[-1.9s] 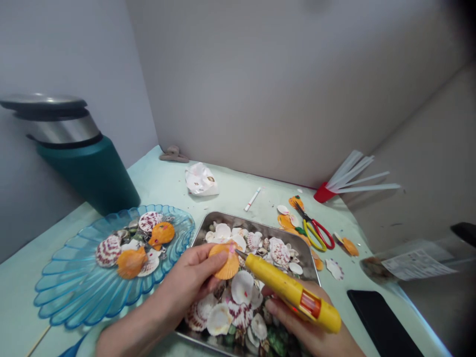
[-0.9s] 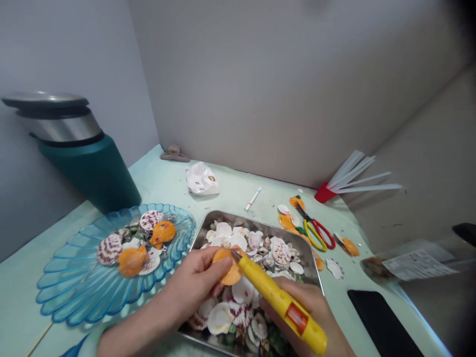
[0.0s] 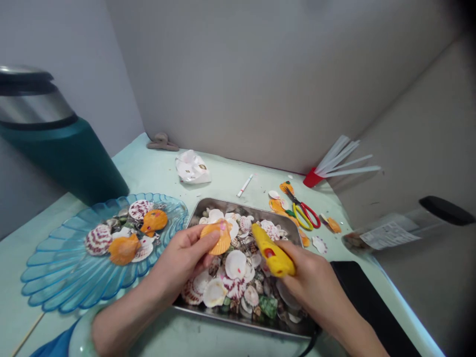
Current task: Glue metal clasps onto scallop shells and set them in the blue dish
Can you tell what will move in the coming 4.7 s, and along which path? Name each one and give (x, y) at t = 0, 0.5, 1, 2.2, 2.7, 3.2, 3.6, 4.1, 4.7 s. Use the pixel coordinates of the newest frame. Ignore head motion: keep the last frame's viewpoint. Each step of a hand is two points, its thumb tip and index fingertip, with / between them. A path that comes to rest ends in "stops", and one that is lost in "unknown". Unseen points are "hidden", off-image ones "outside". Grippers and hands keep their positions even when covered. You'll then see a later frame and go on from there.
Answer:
orange scallop shell: (216, 238) (203, 226) (206, 229) (212, 234) (209, 235) (212, 235) (213, 238) stops
yellow hot glue gun: (272, 254) (235, 247) (223, 256) (227, 261) stops
metal clasp: hidden hidden hidden hidden hidden (201, 257) (215, 227) (218, 222) (219, 223)
left hand: (226, 231)/(220, 248) (211, 223)/(202, 241) (214, 224)/(204, 241) (221, 228)/(212, 245) (220, 229)/(211, 246) (223, 232)/(216, 241) (221, 232)/(219, 244) (220, 231)/(219, 243) (224, 234)/(218, 248)
right hand: (280, 266)/(272, 253) (249, 260)/(247, 238) (251, 256)/(253, 257) (269, 256)/(251, 254) unknown

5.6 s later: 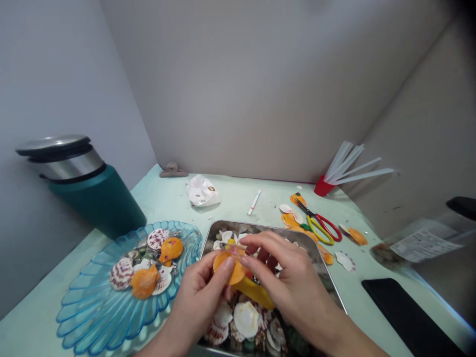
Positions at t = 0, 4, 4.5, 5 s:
orange scallop shell: (231, 266) (241, 266) stops
metal clasp: (234, 249) (243, 247) stops
left hand: (237, 258)/(233, 278) (252, 254)/(245, 274) (250, 254)/(246, 273) (248, 254)/(246, 270)

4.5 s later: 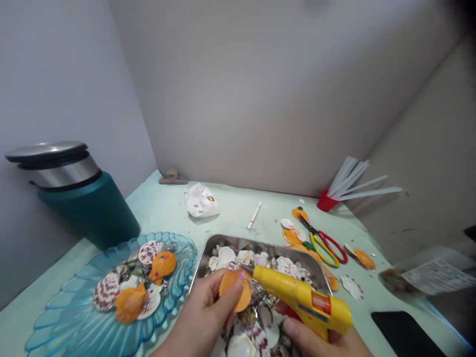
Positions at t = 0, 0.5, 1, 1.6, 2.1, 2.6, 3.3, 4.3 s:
left hand: (248, 278)/(243, 299) (246, 278)/(243, 296) (248, 280)/(242, 303) (247, 278)/(239, 303) (243, 275)/(243, 294) stops

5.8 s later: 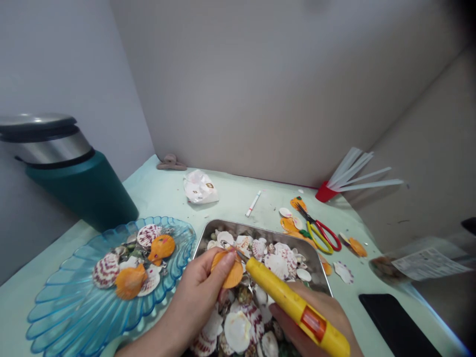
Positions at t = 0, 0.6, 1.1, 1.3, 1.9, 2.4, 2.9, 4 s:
orange scallop shell: (228, 269) (229, 268) (238, 283) (239, 286) (240, 288) (241, 288) (231, 263) (229, 264)
yellow hot glue gun: (295, 307) (327, 297) (290, 270) (296, 274) (300, 276) (300, 279) (288, 292) (282, 297)
metal clasp: (232, 249) (234, 249) (245, 267) (247, 267) (247, 267) (248, 268) (233, 247) (229, 245)
left hand: (236, 254)/(232, 278) (236, 254)/(234, 275) (249, 270)/(247, 291) (252, 273)/(247, 295) (251, 274)/(244, 299) (251, 274)/(243, 297) (241, 257)/(240, 266) (242, 261)/(236, 277)
right hand: (278, 312)/(279, 318) (284, 295)/(281, 287) (259, 279)/(261, 272) (262, 279)/(263, 272) (264, 280)/(263, 274) (265, 282)/(263, 277) (266, 300)/(265, 298) (266, 305)/(266, 311)

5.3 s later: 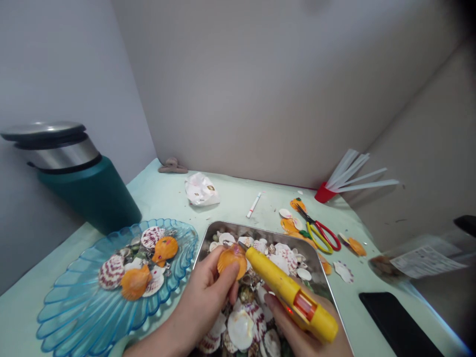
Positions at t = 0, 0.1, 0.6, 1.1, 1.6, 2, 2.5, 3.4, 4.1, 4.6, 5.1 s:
yellow hot glue gun: (290, 294) (290, 294) (286, 297) (287, 298) (291, 299) (287, 298) (283, 303) (288, 299) (290, 300) stops
metal clasp: (231, 245) (231, 245) (232, 247) (231, 246) (234, 247) (231, 245) (229, 245) (223, 240) (223, 240) (226, 242) (230, 244)
right hand: (269, 300)/(275, 311) (268, 301)/(274, 311) (267, 304)/(266, 308) (268, 304)/(266, 306) (268, 303)/(266, 305) (269, 305)/(267, 308) (270, 312)/(263, 307) (270, 304)/(267, 306) (271, 304)/(268, 308) (271, 305)/(274, 313) (271, 305)/(270, 308)

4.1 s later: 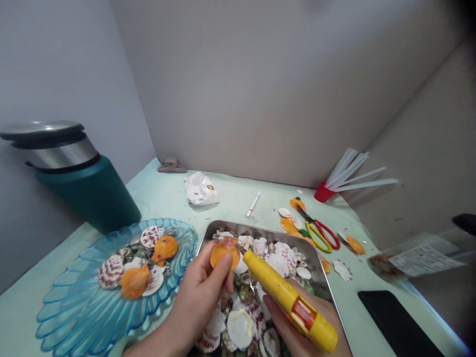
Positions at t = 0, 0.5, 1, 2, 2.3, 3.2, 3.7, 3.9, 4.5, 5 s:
orange scallop shell: (225, 255) (227, 257) (230, 261) (230, 262) (232, 263) (230, 262) stops
metal clasp: (222, 239) (225, 241) (229, 244) (229, 244) (231, 245) (229, 244) stops
left hand: (233, 252)/(232, 265) (234, 255)/(232, 271) (239, 258)/(235, 277) (240, 260)/(238, 277) (242, 261)/(239, 276) (239, 260)/(238, 276) (238, 257)/(235, 274) (235, 254)/(233, 270) (236, 254)/(233, 269) (237, 259)/(238, 272)

